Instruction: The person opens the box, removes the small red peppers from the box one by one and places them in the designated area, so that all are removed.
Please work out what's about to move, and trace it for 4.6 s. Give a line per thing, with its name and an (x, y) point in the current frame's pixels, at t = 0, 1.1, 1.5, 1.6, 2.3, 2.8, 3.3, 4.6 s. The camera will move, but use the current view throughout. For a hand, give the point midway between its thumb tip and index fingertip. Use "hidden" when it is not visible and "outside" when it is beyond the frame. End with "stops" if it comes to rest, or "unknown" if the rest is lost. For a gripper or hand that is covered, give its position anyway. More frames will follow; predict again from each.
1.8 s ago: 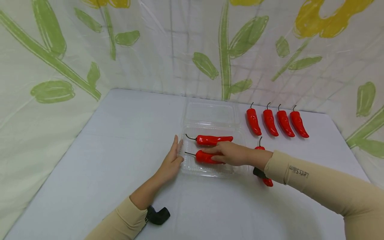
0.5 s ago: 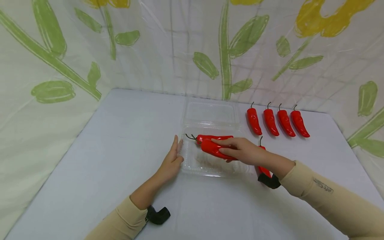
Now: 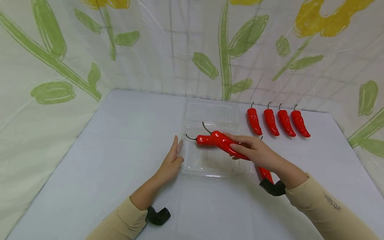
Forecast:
red chili pepper: (229, 145) (269, 151) (281, 153) (284, 154) (289, 159) (285, 162) (282, 166) (283, 176)
right hand: (225, 142) (265, 144) (280, 145) (282, 145) (289, 153) (285, 157) (281, 161) (265, 142)

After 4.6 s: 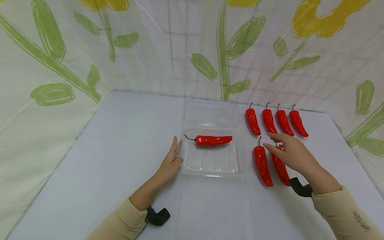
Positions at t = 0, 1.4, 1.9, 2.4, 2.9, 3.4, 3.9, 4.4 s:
red chili pepper: (213, 140) (213, 140) (212, 141) (211, 142) (211, 145) stops
right hand: (264, 142) (213, 140) (210, 141) (207, 145) (203, 144) (200, 145) stops

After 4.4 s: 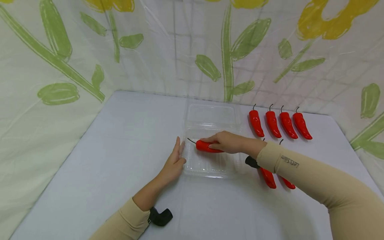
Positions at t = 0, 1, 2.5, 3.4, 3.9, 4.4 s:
red chili pepper: (213, 147) (227, 142) (282, 154) (311, 155) (310, 160) (304, 164)
right hand: (202, 145) (221, 139) (282, 147) (311, 147) (311, 153) (306, 159)

